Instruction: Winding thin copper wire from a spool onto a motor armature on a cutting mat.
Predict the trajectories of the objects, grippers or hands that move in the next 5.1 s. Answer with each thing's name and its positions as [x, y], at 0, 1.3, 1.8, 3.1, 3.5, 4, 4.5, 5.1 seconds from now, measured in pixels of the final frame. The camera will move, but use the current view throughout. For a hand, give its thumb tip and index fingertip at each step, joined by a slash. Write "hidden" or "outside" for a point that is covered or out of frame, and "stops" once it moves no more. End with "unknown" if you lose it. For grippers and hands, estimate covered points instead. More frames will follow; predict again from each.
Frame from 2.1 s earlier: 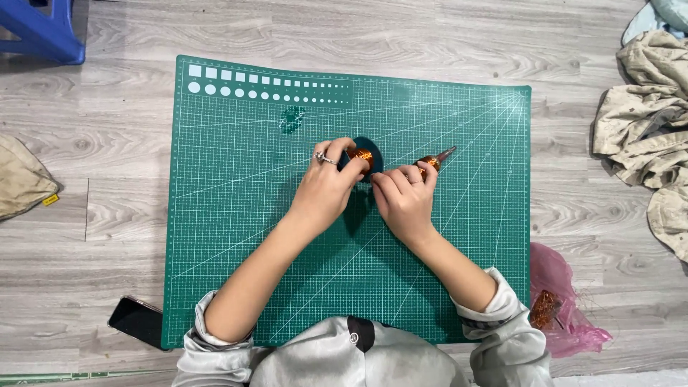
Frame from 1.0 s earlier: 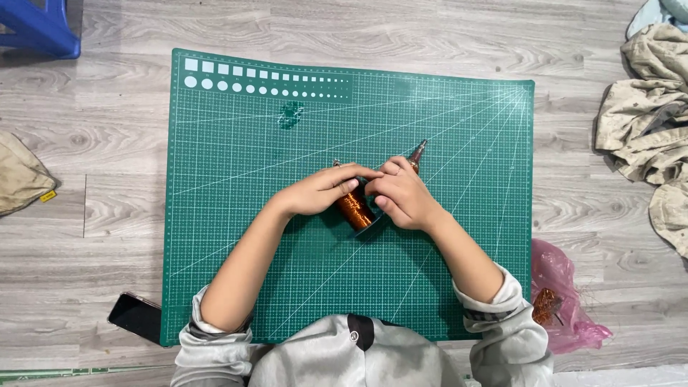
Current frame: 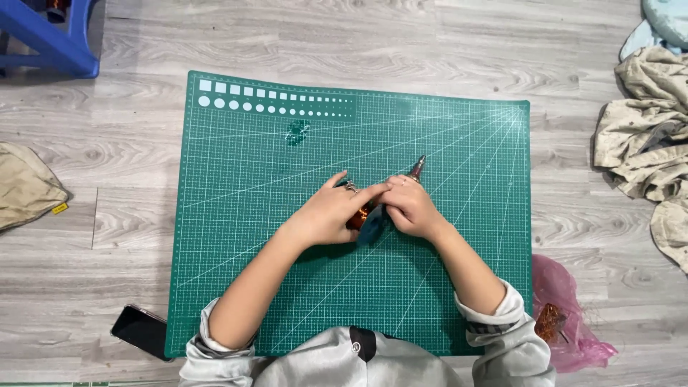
blue spool of copper wire: [361, 215] [345, 172] [372, 226] [384, 223] [360, 199] [363, 179] [371, 194] [391, 216]
copper-wound motor armature: [410, 182] [403, 206] [401, 230] [419, 181] [415, 202] [406, 214] [395, 223] [425, 189]
left hand: [352, 231]/[381, 184] [358, 187]/[354, 169] [381, 241]/[382, 218] [375, 238]/[389, 216] [366, 220]/[353, 184] [347, 167]/[345, 153] [356, 170]/[357, 172] [371, 224]/[374, 190]
right hand: [388, 196]/[383, 206] [409, 218]/[401, 188] [407, 240]/[397, 208] [422, 195]/[423, 163] [417, 215]/[414, 184] [407, 228]/[406, 198] [405, 218]/[400, 202] [427, 197]/[427, 167]

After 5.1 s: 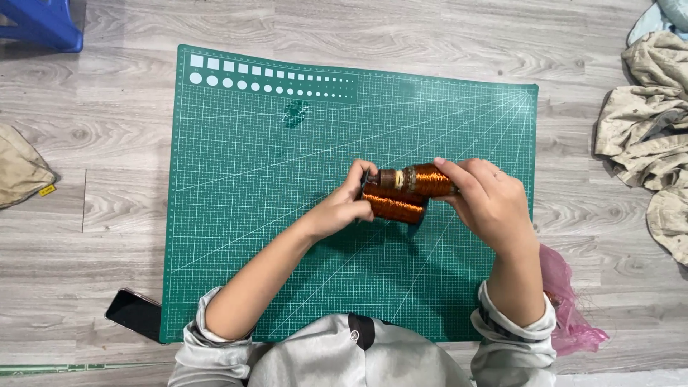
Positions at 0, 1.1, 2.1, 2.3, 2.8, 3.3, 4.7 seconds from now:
blue spool of copper wire: [393, 205] [364, 164] [396, 214] [392, 215] [369, 174] [389, 215] [405, 220]
copper-wound motor armature: [431, 180] [384, 215] [415, 173] [402, 182] [381, 217] [422, 174] [422, 176]
left hand: [372, 214]/[376, 178] [354, 185]/[339, 142] [375, 237]/[374, 196] [373, 242]/[365, 198] [359, 188]/[347, 150] [363, 221]/[377, 186] [377, 230]/[390, 178]
right hand: [433, 188]/[435, 156] [406, 195]/[399, 196] [441, 183]/[430, 164] [430, 188]/[420, 176] [398, 231]/[399, 205] [426, 190]/[436, 159] [435, 187]/[436, 159]

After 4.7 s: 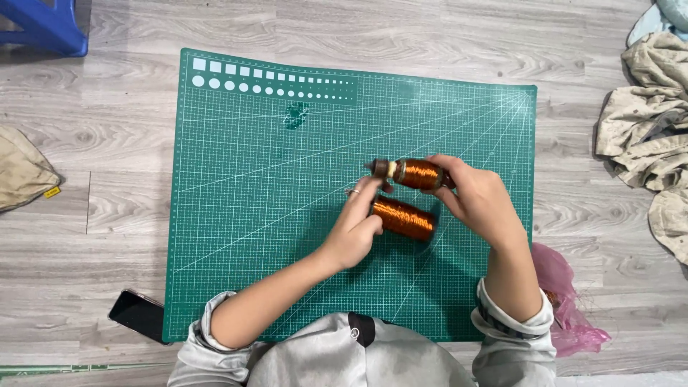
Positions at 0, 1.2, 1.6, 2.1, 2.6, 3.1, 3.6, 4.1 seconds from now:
blue spool of copper wire: [404, 219] [398, 227] [385, 215] [362, 195] [362, 177] [394, 222] [402, 217] [400, 225]
copper-wound motor armature: [420, 175] [417, 179] [401, 171] [381, 193] [360, 215] [408, 196] [414, 188] [401, 178]
left hand: [376, 229]/[388, 178] [375, 220]/[391, 190] [363, 202]/[371, 178] [336, 180]/[348, 152] [343, 158]/[342, 146] [373, 218]/[378, 184] [383, 226]/[387, 190] [391, 253]/[378, 183]
right hand: [433, 186]/[433, 157] [435, 194]/[436, 165] [418, 186]/[428, 168] [393, 194]/[396, 190] [383, 223]/[391, 211] [429, 208]/[431, 195] [435, 199]/[442, 188] [425, 188]/[430, 177]

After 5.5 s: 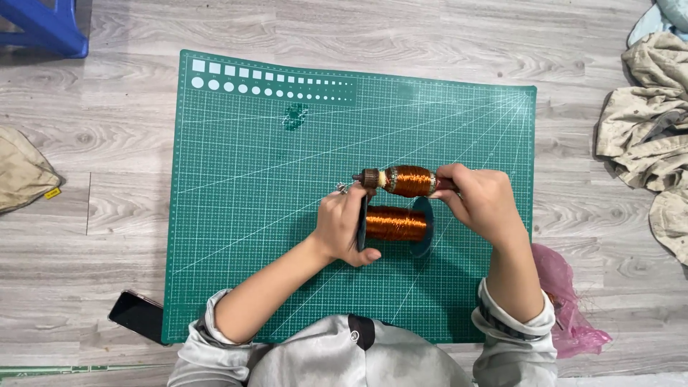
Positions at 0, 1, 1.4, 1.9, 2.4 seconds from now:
blue spool of copper wire: [396, 224] [393, 213] [386, 220] [369, 180] [372, 184]
copper-wound motor armature: [411, 181] [432, 187] [390, 188] [366, 223] [374, 230]
left hand: [384, 259]/[374, 194] [385, 224]/[377, 181] [376, 259]/[364, 186] [356, 190]/[343, 154] [356, 175]/[356, 157]
right hand: [432, 188]/[441, 175] [447, 200]/[455, 186] [420, 188]/[427, 185] [389, 225]/[403, 220] [398, 231]/[410, 226]

